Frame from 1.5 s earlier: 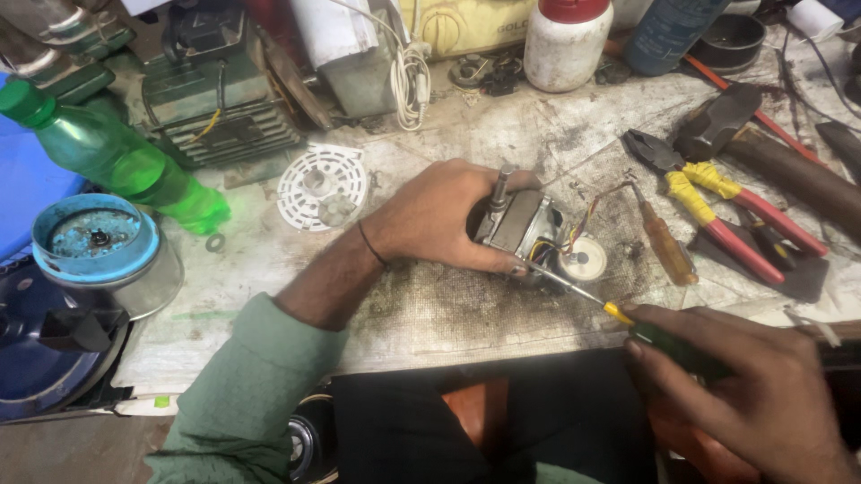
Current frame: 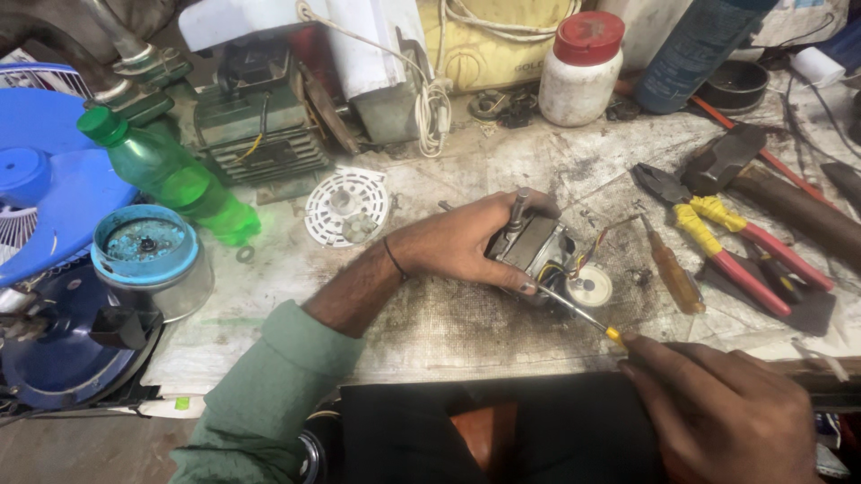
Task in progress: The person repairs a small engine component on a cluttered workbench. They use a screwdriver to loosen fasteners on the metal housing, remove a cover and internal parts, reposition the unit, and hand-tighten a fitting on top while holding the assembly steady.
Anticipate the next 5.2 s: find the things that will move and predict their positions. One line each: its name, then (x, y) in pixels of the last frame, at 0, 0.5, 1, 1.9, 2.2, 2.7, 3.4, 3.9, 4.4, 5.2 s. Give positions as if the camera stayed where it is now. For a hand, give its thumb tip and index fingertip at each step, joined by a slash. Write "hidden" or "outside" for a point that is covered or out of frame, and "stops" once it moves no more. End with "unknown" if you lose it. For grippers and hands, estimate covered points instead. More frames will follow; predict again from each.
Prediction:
right hand: (635, 380)/(638, 340) (650, 380)/(652, 343) (655, 379)/(653, 340) (652, 386)/(657, 350) (650, 386)/(653, 346) (649, 388)/(653, 346) (648, 389)/(651, 350) (648, 390)/(650, 349) (647, 385)/(651, 349) (652, 391)/(657, 341)

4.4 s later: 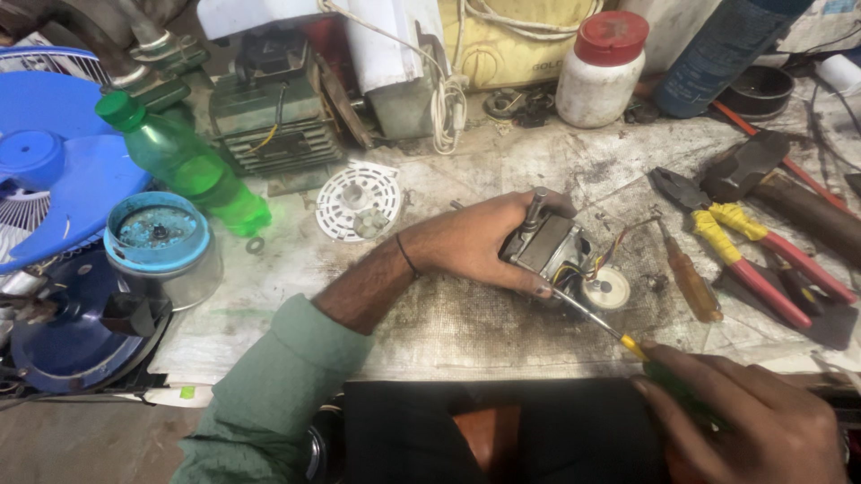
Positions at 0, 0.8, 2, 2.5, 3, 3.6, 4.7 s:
green-handled screwdriver with yellow collar: (634, 348) (636, 350) (637, 338) (636, 340) (632, 343) (642, 336) (655, 337)
left hand: (543, 294)/(566, 210) (539, 291)/(563, 211) (548, 290)/(565, 218) (545, 297)/(564, 226) (543, 298)/(558, 217) (556, 302)/(562, 219) (560, 297)/(546, 179)
right hand: (655, 393)/(660, 356) (660, 399)/(667, 349) (665, 388)/(659, 341) (657, 377)/(656, 333) (647, 391)/(650, 344) (672, 386)/(652, 346) (679, 368)/(672, 331)

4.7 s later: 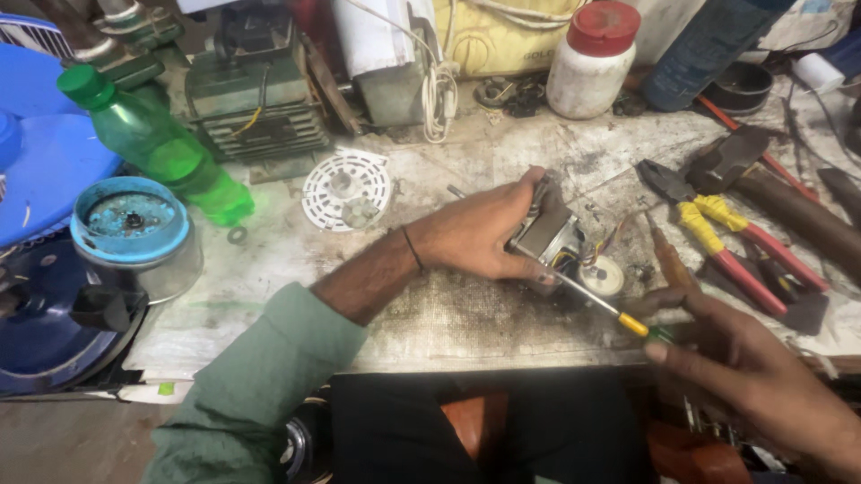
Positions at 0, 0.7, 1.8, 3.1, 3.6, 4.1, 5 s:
small metal fan motor: (554, 239) (551, 239) (547, 234) (534, 241) (524, 258) stops
green-handled screwdriver with yellow collar: (635, 325) (629, 325) (629, 317) (690, 325) (635, 302) (623, 291) (636, 291)
left hand: (548, 288)/(534, 169) (548, 288)/(533, 165) (544, 282)/(525, 166) (523, 291)/(551, 193) (522, 279)/(565, 228) (521, 274)/(552, 236) (528, 271)/(558, 238)
right hand: (658, 354)/(651, 319) (665, 351)/(685, 313) (659, 361)/(654, 336) (701, 350)/(698, 310) (659, 354)/(654, 306) (644, 338)/(635, 299) (651, 326)/(658, 288)

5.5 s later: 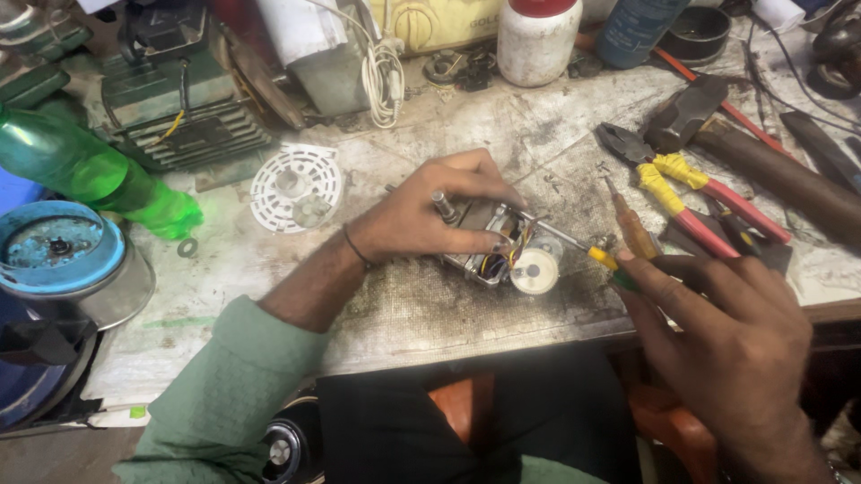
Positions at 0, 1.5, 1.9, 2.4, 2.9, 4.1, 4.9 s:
small metal fan motor: (490, 237) (497, 232) (497, 231) (502, 232) (512, 226) (517, 234) (502, 234)
green-handled screwdriver with yellow collar: (605, 259) (628, 235) (630, 186) stops
left hand: (498, 248)/(519, 208) (514, 237)/(522, 204) (460, 237)/(478, 187) (441, 206)/(448, 204) (449, 201)/(459, 198) (495, 214)/(500, 165) (485, 291)/(522, 186)
right hand: (633, 297)/(630, 258) (631, 270)/(644, 228) (648, 221)/(664, 173) (538, 297)/(573, 219) (536, 298)/(587, 212) (553, 284)/(595, 233) (600, 243)/(617, 213)

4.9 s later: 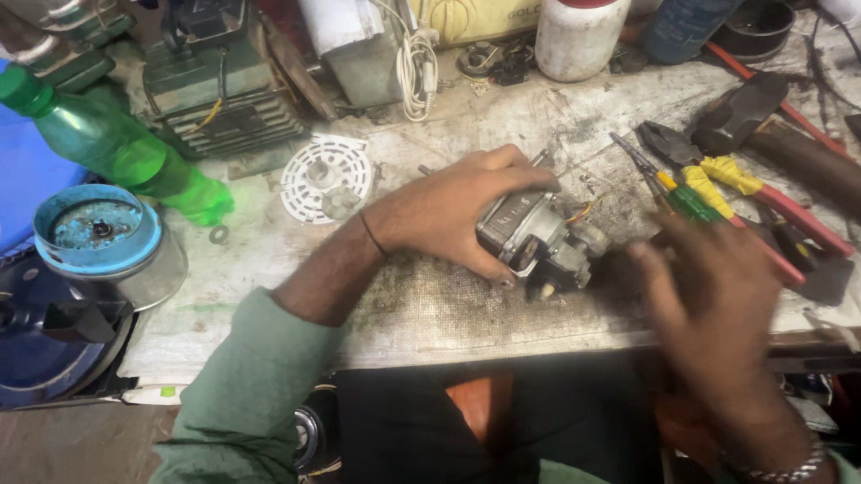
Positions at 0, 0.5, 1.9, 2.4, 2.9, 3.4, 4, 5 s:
small metal fan motor: (530, 234) (529, 227) (530, 222) (530, 221) (531, 222) (533, 224) (536, 222) (547, 222)
green-handled screwdriver with yellow collar: (671, 186) (668, 188) (618, 300) (617, 299) (613, 296) (608, 297) (607, 305) (621, 296)
left hand: (509, 291)/(553, 185) (517, 272)/(550, 179) (520, 264)/(546, 176) (522, 265)/(547, 174) (523, 261)/(552, 176) (533, 265)/(549, 173) (531, 264)/(549, 172) (544, 267)/(556, 173)
right hand: (633, 247)/(653, 216) (696, 233)/(737, 217) (660, 360)/(648, 318) (660, 358)/(648, 324) (645, 351)/(639, 298) (649, 345)/(609, 298) (624, 353)/(621, 292) (659, 353)/(625, 314)

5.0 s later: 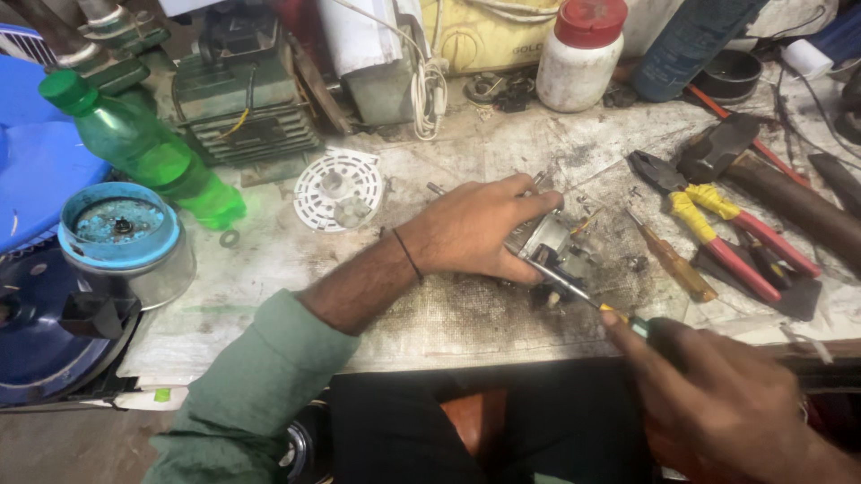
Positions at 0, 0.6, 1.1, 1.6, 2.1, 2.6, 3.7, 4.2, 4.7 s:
green-handled screwdriver with yellow collar: (612, 313) (606, 310) (614, 303) (625, 310) (590, 335) (586, 322) stops
left hand: (540, 283)/(552, 195) (536, 282)/(556, 190) (494, 300)/(545, 173) (504, 290)/(547, 187) (518, 305)/(543, 189) (516, 287)/(549, 184) (504, 289)/(544, 187) stops
right hand: (647, 370)/(616, 331) (618, 341)/(599, 280) (576, 321)/(618, 259) (646, 365)/(642, 308) (634, 385)/(626, 340) (617, 363)/(614, 318) (620, 367)/(613, 320) (609, 368)/(606, 315) (610, 369)/(609, 317)

